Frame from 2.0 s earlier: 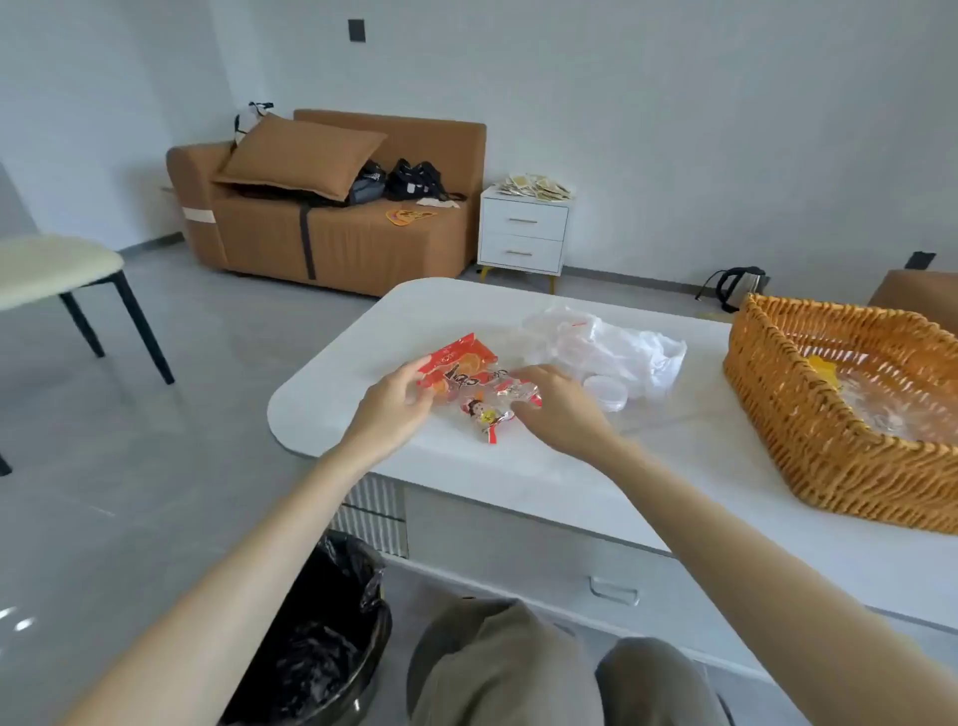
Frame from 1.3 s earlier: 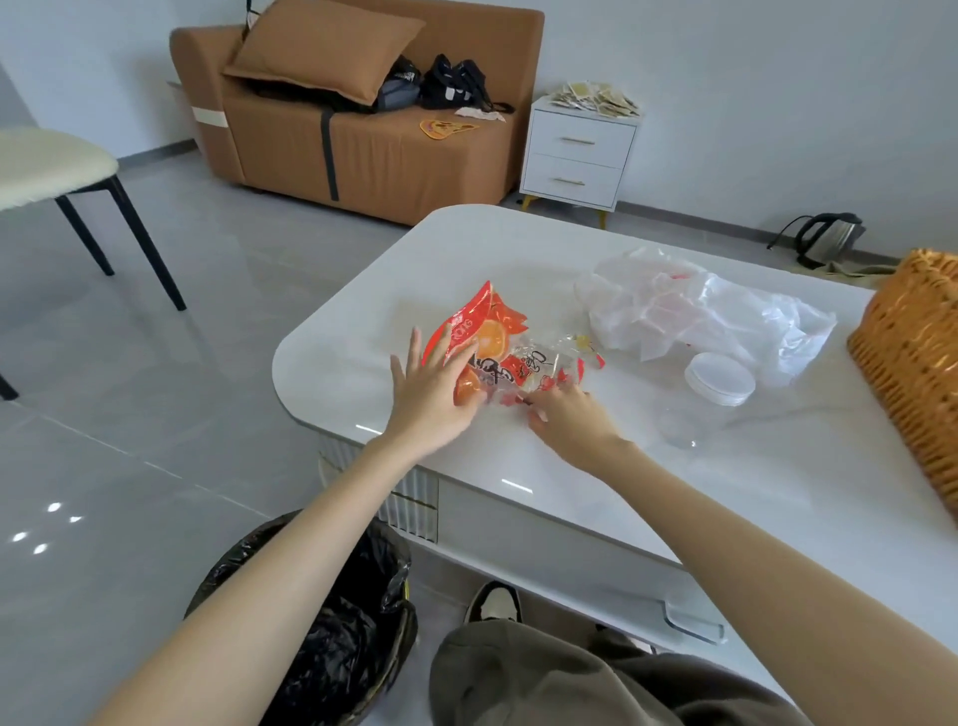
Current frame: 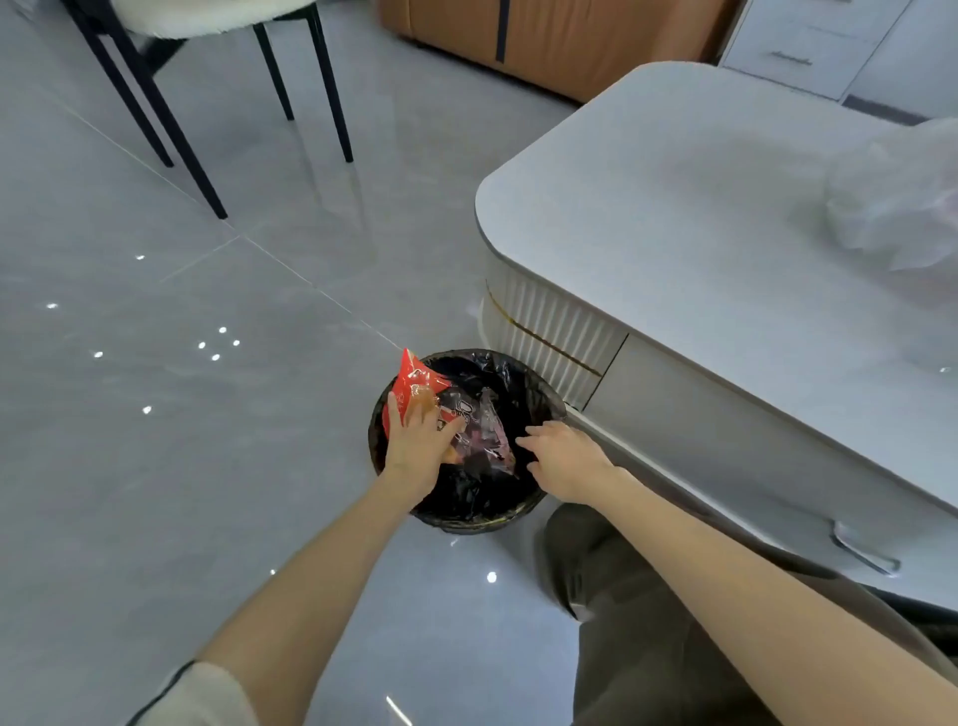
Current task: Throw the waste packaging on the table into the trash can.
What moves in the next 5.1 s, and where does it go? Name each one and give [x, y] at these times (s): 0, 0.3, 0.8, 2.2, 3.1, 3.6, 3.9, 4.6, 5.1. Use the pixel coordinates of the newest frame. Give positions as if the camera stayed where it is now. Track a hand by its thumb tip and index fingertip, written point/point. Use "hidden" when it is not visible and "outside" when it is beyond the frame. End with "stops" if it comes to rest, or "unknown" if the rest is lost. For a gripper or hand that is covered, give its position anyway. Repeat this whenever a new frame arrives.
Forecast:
orange and clear snack wrappers: [449, 416] [458, 452] [452, 457] [452, 457] [452, 457] [452, 457] [452, 457] hidden hidden
white plastic bag: [898, 195] [898, 195] [898, 195] [956, 231] [852, 176] [514, 234] [432, 361] [458, 433] [457, 459]
clear plastic jar with white lid: outside outside outside outside outside [755, 353] [573, 444] [546, 422] [495, 407]
left hand: [438, 455]/[459, 409] [467, 458]/[471, 417] [555, 337]/[570, 293] outside [883, 231]/outside [542, 310]/[599, 243] [411, 409]/[467, 361] [460, 469]/[484, 432] [406, 450]/[410, 404]
right hand: [531, 458]/[515, 434] [548, 457]/[530, 431] [665, 361]/[628, 338] outside outside [693, 372]/[708, 284] [550, 445]/[544, 375] [539, 430]/[540, 379] [485, 426]/[492, 371]

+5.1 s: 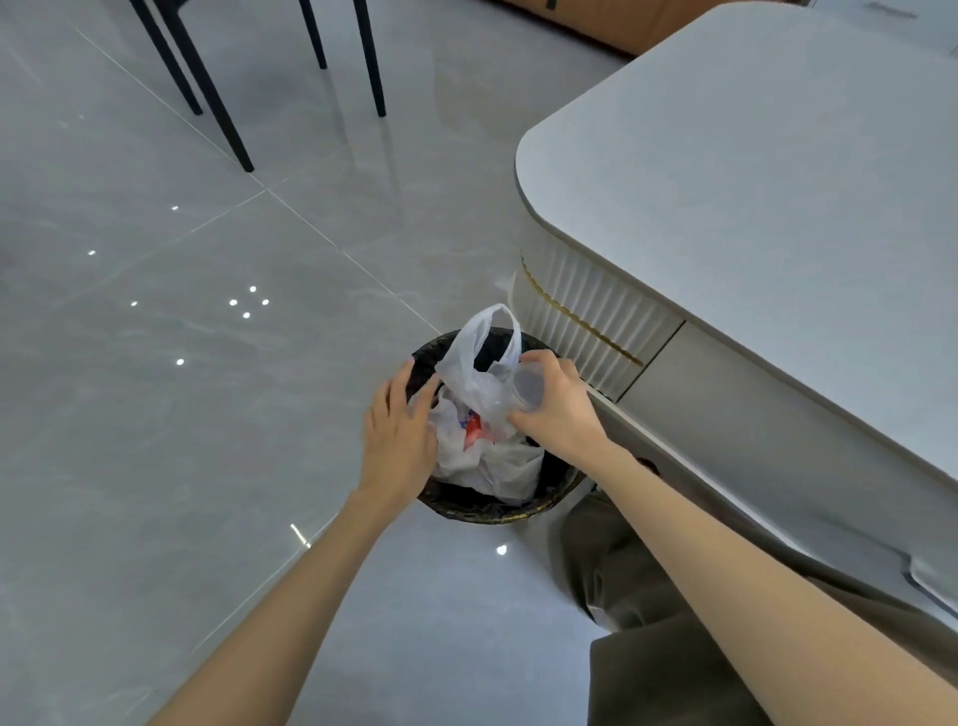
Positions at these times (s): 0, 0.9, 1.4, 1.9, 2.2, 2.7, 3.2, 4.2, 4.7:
clear plastic jar with white lid: [522, 394] [486, 442] [496, 468] stops
left hand: [422, 431]/[429, 382] [424, 421]/[418, 371] [572, 333]/[576, 260] outside outside outside outside unknown
right hand: [509, 413]/[521, 352] [509, 422]/[489, 388] [704, 351]/[661, 320] outside outside outside outside unknown

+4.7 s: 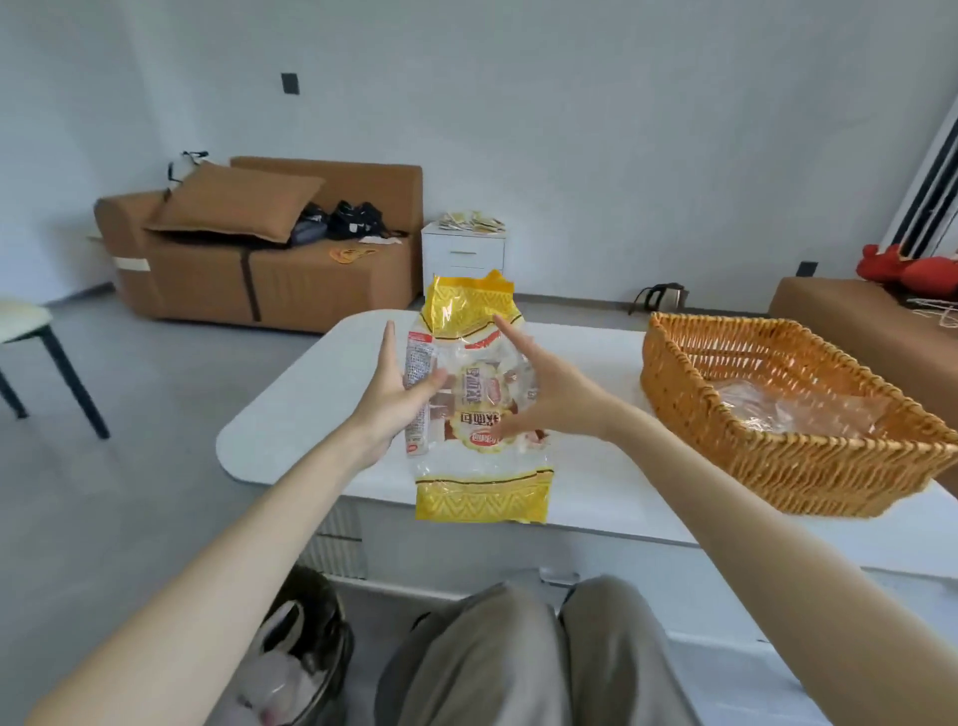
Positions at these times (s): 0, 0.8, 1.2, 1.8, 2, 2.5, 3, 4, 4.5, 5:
empty yellow and clear bread bag: [476, 398] [264, 579] [237, 641] [260, 673] [271, 682] [268, 689] [239, 669] [282, 684] [271, 693] [277, 664]
left hand: [455, 363]/[394, 317] [244, 564]/[214, 553] [209, 654]/[205, 657] [272, 693]/[262, 691] [259, 724]/[273, 675] [264, 723]/[271, 706] [221, 657]/[250, 636] outside/[269, 686] [239, 714]/[254, 664] [270, 614]/[276, 575]
right hand: [487, 433]/[491, 317] [284, 538]/[300, 528] [274, 623]/[251, 605] [316, 647]/[306, 642] [326, 632]/[320, 622] [331, 611]/[325, 600] [331, 553]/[317, 546] [313, 686]/[303, 673] [318, 675]/[317, 674] [342, 581]/[317, 587]

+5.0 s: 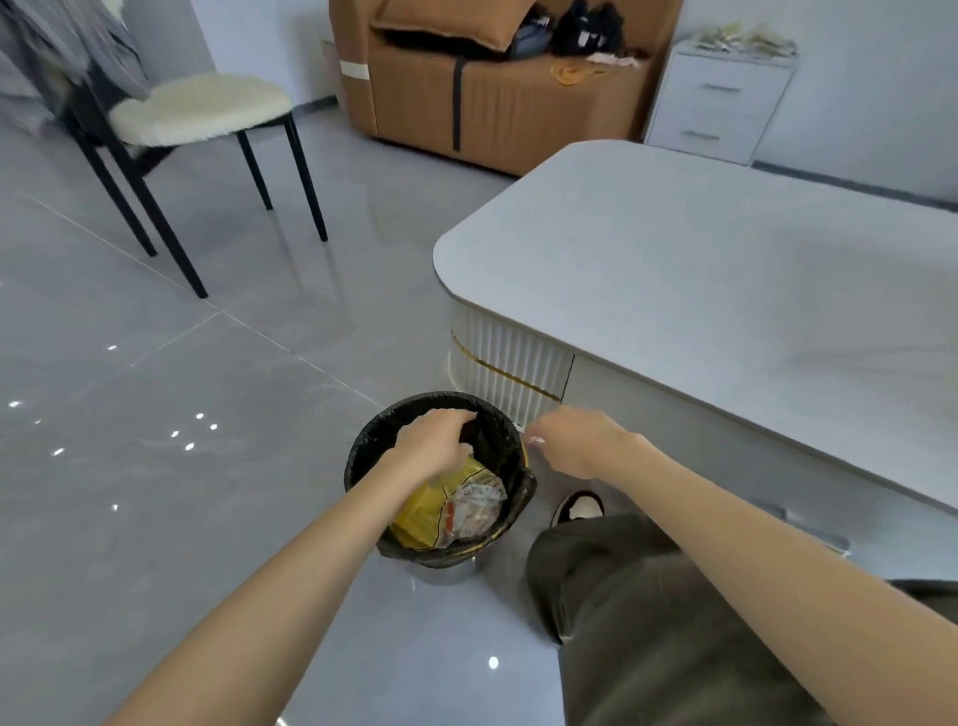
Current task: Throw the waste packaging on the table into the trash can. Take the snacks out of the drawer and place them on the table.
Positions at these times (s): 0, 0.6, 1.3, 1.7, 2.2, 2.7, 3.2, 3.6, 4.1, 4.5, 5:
white table drawer: [801, 513] [801, 513] [768, 513] [792, 603] [798, 674] [815, 716] stops
red snack packet: hidden hidden hidden outside outside [904, 592] [846, 594] [875, 529] [788, 368] [836, 387] [810, 382]
green snack packet: hidden hidden hidden [871, 542] [871, 542] [822, 634] [849, 632] [839, 631] outside outside outside
yellow wrapped bun: hidden hidden hidden [925, 563] [925, 563] [909, 616] [894, 666] [858, 678] outside [921, 410] [921, 410]
yellow wrapped bun: hidden hidden hidden hidden hidden hidden [776, 571] [776, 571] [776, 571] [776, 571] [673, 548]
left hand: [470, 440]/[477, 405] [781, 354]/[800, 311] [774, 486]/[796, 436] [788, 526]/[763, 467] [768, 547]/[748, 534] [767, 572]/[771, 508] [770, 590]/[779, 526] [787, 509]/[836, 469] [765, 399]/[739, 342] [808, 393]/[820, 365] [672, 586]/[681, 520]
right hand: [550, 437]/[519, 432] [888, 487]/[833, 472] [823, 582]/[819, 543] [857, 623]/[831, 603] [902, 618]/[890, 620] [822, 620]/[835, 590] [880, 610]/[861, 584] [796, 605]/[849, 643] outside outside [889, 638]/[873, 585]

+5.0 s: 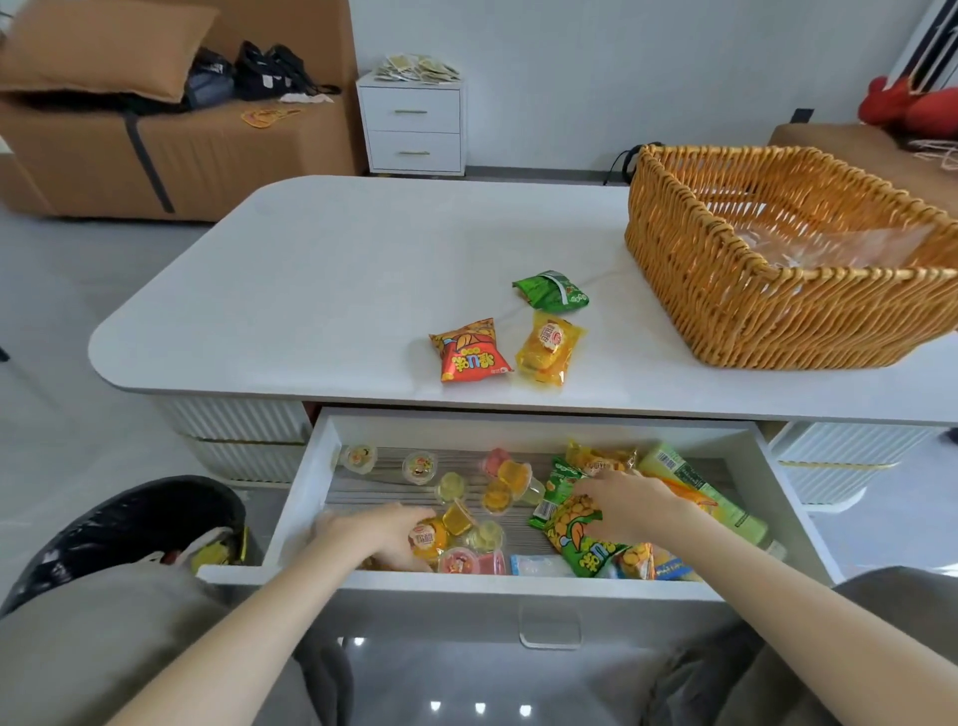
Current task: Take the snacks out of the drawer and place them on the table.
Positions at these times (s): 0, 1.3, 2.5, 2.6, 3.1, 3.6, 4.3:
yellow wrapped bun: [421, 537] [419, 340] stops
bunch of green and red snack packets: [584, 524] [571, 423] [583, 295] stops
long green-edged clear snack packet: hidden [415, 547] [429, 544] [432, 542] [432, 526] [467, 553] [456, 348]
pink and pale green jelly cups: [473, 555] [473, 555] [473, 555] [476, 557] [528, 532] [578, 470] [567, 354]
left hand: [435, 570]/[438, 504] [438, 344]/[400, 307] [421, 566]/[442, 512] [421, 573]/[441, 500] [430, 558]/[429, 511] [467, 581]/[443, 549] [472, 374]/[456, 352]
right hand: [585, 520]/[574, 484] [595, 409]/[604, 406] [501, 555]/[480, 535] [500, 560]/[469, 541] [538, 537]/[514, 516] [566, 503]/[565, 476] [550, 361]/[554, 342]

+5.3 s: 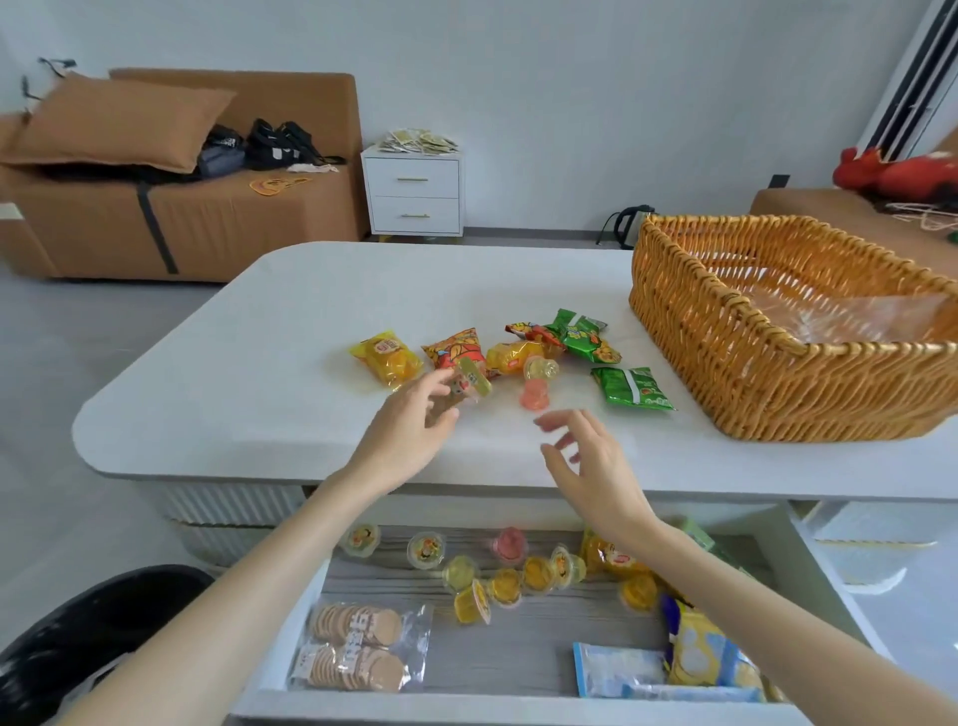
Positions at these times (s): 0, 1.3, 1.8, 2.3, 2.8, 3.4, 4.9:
clear pack of round biscuits: [359, 647] [417, 623] [425, 638] [435, 614] [395, 420] [406, 399] [400, 403]
orange jelly cups: [488, 594] [510, 588] [524, 604] [550, 576] [542, 424] [499, 386] [501, 397]
pale yellow jelly cup: [427, 549] [427, 546] hidden hidden hidden [341, 380] [339, 378]
left hand: [458, 405]/[453, 362] [423, 631]/[409, 592] [440, 648]/[420, 601] [450, 626]/[434, 576] [404, 385]/[387, 418] [384, 379]/[351, 376] [480, 569]/[499, 512]
right hand: [545, 444]/[535, 427] [553, 594]/[501, 554] [538, 613]/[506, 587] [537, 586]/[518, 571] [529, 410]/[521, 394] [485, 384]/[490, 358] [533, 597]/[510, 551]

